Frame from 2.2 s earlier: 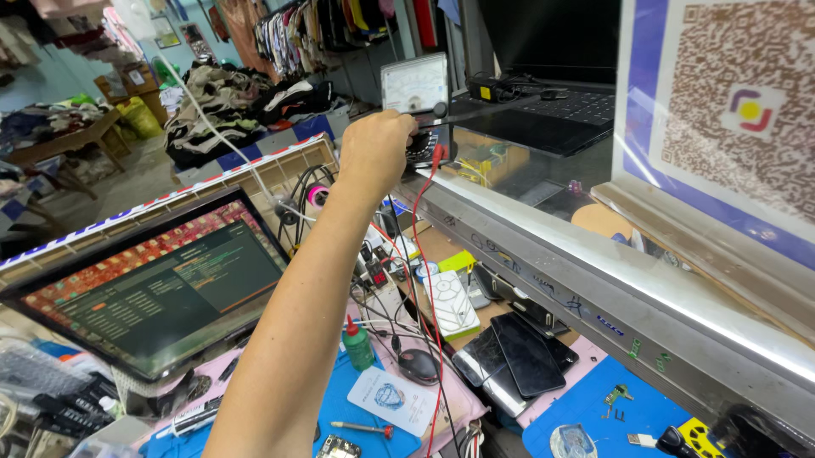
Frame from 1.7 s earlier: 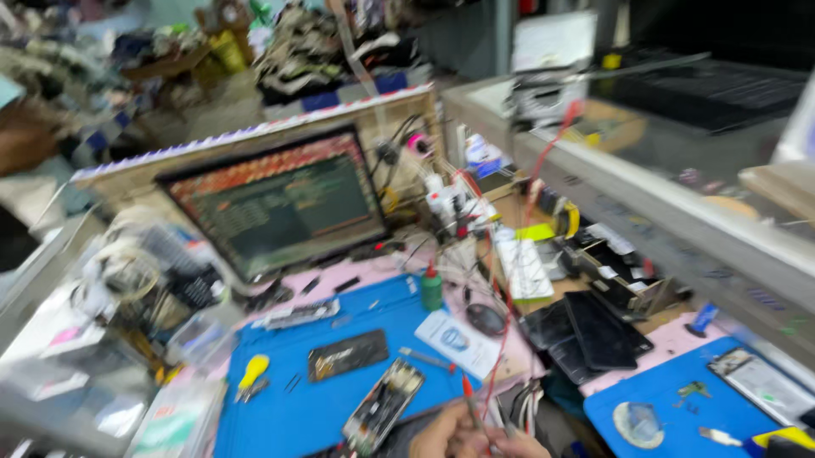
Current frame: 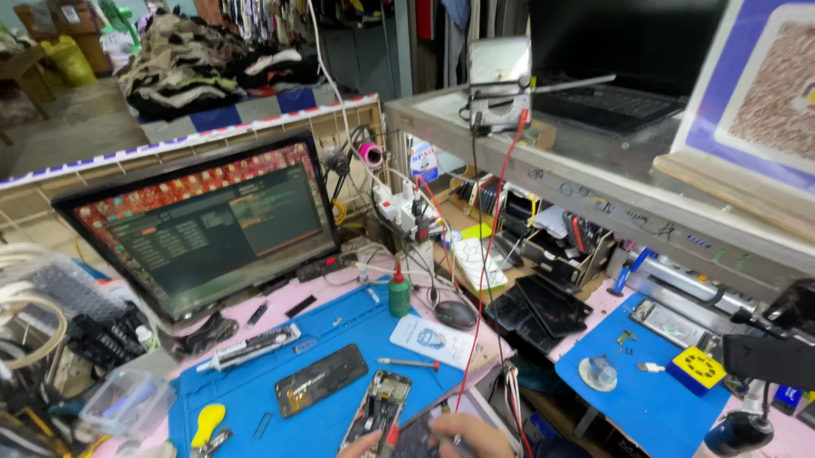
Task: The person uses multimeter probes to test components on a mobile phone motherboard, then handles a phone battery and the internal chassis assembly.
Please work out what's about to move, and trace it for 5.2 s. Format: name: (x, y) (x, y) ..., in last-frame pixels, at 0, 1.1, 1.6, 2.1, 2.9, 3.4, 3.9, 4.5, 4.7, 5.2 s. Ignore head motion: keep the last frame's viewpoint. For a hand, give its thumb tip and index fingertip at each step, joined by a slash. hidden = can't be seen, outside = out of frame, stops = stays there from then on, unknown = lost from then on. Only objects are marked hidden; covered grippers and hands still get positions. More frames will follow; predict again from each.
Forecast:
grey multimeter probe with red lead: (387, 445) (335, 364) (341, 373) (344, 366) (348, 375) (343, 396) (339, 400) (337, 403) stops
grey multimeter probe with black lead: (458, 444) (433, 376) (432, 380) (428, 381) (431, 382) stops
left hand: (378, 440)/(389, 409) (348, 365)/(355, 364) (365, 376)/(354, 367) (364, 376)/(356, 360) (370, 377)/(360, 366) (363, 387)/(364, 375) (362, 389)/(364, 377) (359, 393)/(363, 381) stops
right hand: (445, 444)/(436, 425) (406, 380)/(405, 370) (402, 387)/(402, 373) (399, 388)/(396, 370) (405, 388)/(404, 373) (406, 384)/(406, 371) stops

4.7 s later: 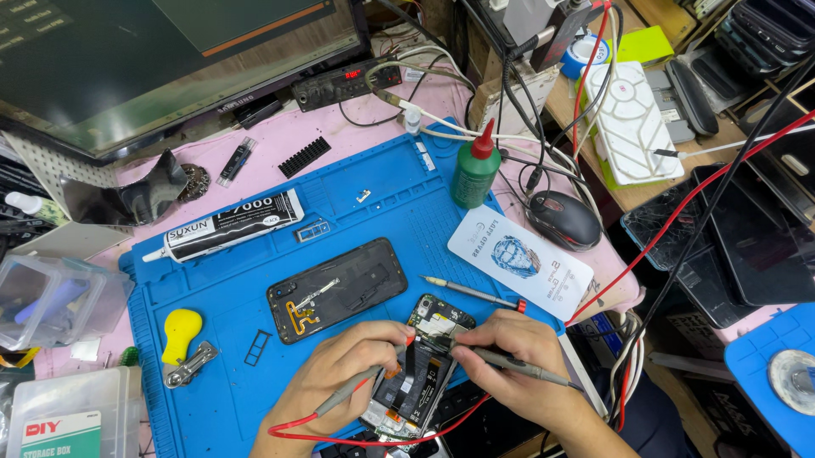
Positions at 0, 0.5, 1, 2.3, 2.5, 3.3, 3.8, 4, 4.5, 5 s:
grey multimeter probe with red lead: (346, 392) (343, 395) (343, 404) (346, 423) (345, 427) (344, 428) (343, 427) (343, 428) (348, 423) (339, 416)
left hand: (384, 366)/(391, 363) (382, 365)/(390, 363) (384, 380)/(393, 366) (381, 401)/(392, 380) (395, 393)/(395, 383) (389, 395)/(394, 385) (387, 393)/(394, 385) (386, 394)/(393, 386) (387, 389)/(394, 387) (379, 393)/(383, 390)

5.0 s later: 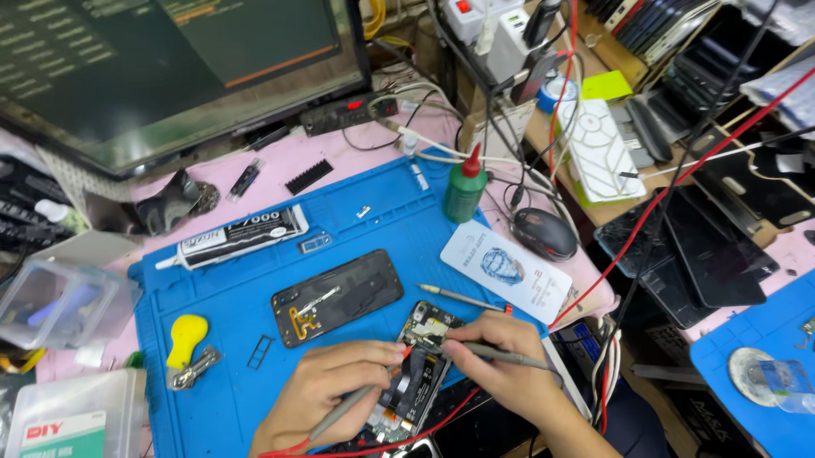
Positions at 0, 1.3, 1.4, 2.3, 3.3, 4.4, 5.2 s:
grey multimeter probe with red lead: (341, 410) (339, 401) (338, 401) (344, 401) (344, 405) (323, 403) outside
grey multimeter probe with black lead: (502, 355) (502, 358) (500, 358) (499, 358) (499, 362) (503, 351) (481, 444)
left hand: (378, 389)/(382, 384) (376, 383)/(383, 379) (379, 385)/(383, 379) (382, 384)/(387, 378) (383, 390)/(388, 382) (368, 373)/(369, 378) outside
right hand: (449, 348)/(453, 340) (450, 351)/(455, 340) (450, 351)/(455, 340) (449, 351)/(454, 340) (445, 353)/(452, 341) (453, 345)/(455, 336) outside/(469, 456)

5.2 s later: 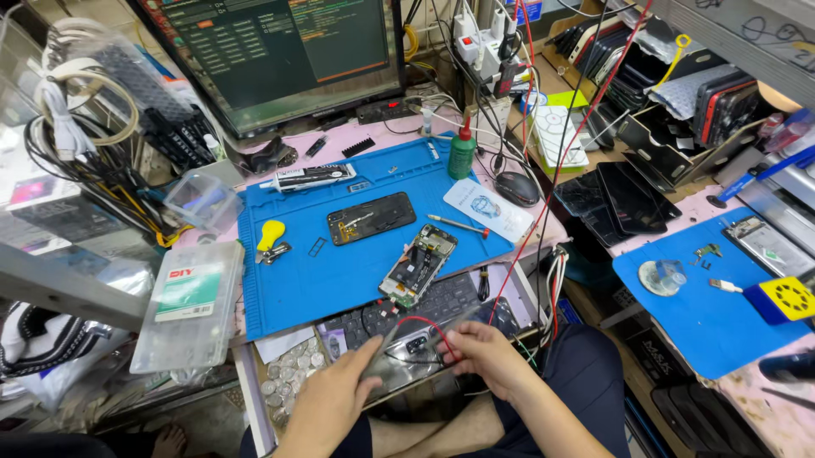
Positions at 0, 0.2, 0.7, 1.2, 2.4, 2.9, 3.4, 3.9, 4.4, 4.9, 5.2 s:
grey multimeter probe with red lead: (381, 350) (377, 367) hidden hidden (377, 364) stops
open phone chassis with motherboard: (419, 265) (419, 265) (415, 264) (430, 273) (466, 299) (463, 300) (468, 296) (458, 284) (440, 260) (437, 269) (436, 274)
black phone battery: (414, 271) (414, 271) (411, 272) (420, 285) (370, 269) (356, 274) stops
left hand: (380, 381)/(380, 335) (375, 399)/(378, 360) (422, 300)/(389, 254) (435, 299)/(410, 246) (350, 258)/(346, 256) (449, 302)/(431, 282) (442, 316)/(419, 273) (433, 303)/(440, 282) (426, 308)/(421, 270) (422, 310)/(421, 272) (420, 316)/(419, 278)
right hand: (453, 335)/(448, 337) (453, 336)/(454, 319) (444, 325)/(439, 311) (436, 285)/(430, 284) (495, 273)/(450, 270) (471, 293)/(454, 265) (468, 285)/(461, 256) (447, 281)/(452, 253) (435, 264)/(434, 241) (438, 282)/(435, 293) (435, 289)/(432, 297)

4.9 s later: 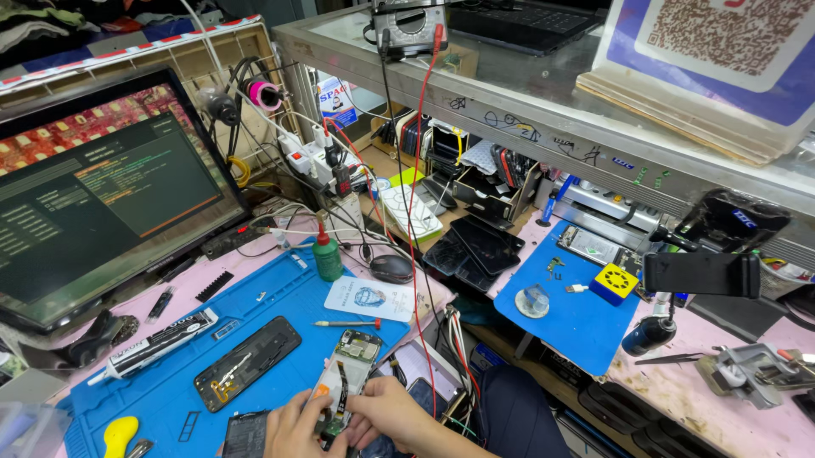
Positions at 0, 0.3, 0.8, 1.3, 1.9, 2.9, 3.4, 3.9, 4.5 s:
open phone chassis with motherboard: (346, 379) (344, 386) (349, 386) (353, 380) (327, 392) (333, 387) (328, 387) (332, 379) (333, 388)
black phone battery: (244, 436) (244, 436) (252, 436) (222, 442) outside stops
left hand: (341, 436)/(328, 394) (340, 447)/(326, 404) (276, 446)/(235, 422) (238, 456)/(196, 416) outside/(270, 419) (334, 423)/(310, 392) (330, 429)/(309, 382) (338, 424)/(324, 369) (341, 432)/(344, 370)
right hand: (347, 399)/(349, 412) (346, 410)/(347, 418) (349, 408)/(342, 408) (353, 406)/(342, 402) (329, 414)/(319, 412) (343, 430)/(342, 425) outside (436, 443)/(432, 440) (483, 445)/(480, 437)

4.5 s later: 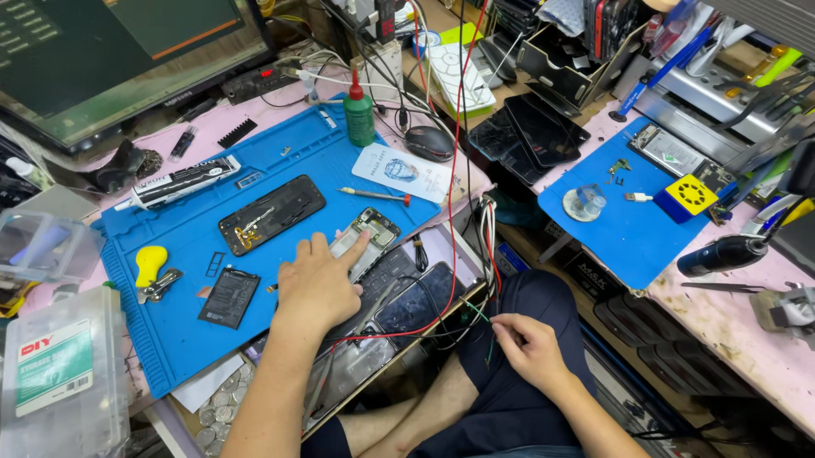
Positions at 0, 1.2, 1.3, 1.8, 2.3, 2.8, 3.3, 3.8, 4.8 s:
open phone chassis with motherboard: (355, 249) (354, 248) (358, 247) (363, 255) (381, 277) (400, 300) (402, 304) (404, 306) (338, 258)
left hand: (361, 292)/(369, 234) (356, 291)/(365, 231) (357, 294)/(367, 229) (359, 297)/(333, 242) (380, 330)/(341, 263) (402, 362)/(348, 283) (402, 366)/(350, 286) (408, 372)/(351, 291) (374, 300)/(294, 262)
right hand: (499, 327)/(497, 321) (490, 329)/(491, 322) (490, 329)/(492, 321) (489, 326)/(491, 313) (486, 328)/(487, 319) (485, 330)/(485, 321) (484, 330)/(485, 322) (484, 330)/(486, 322) (346, 252)/(334, 230)

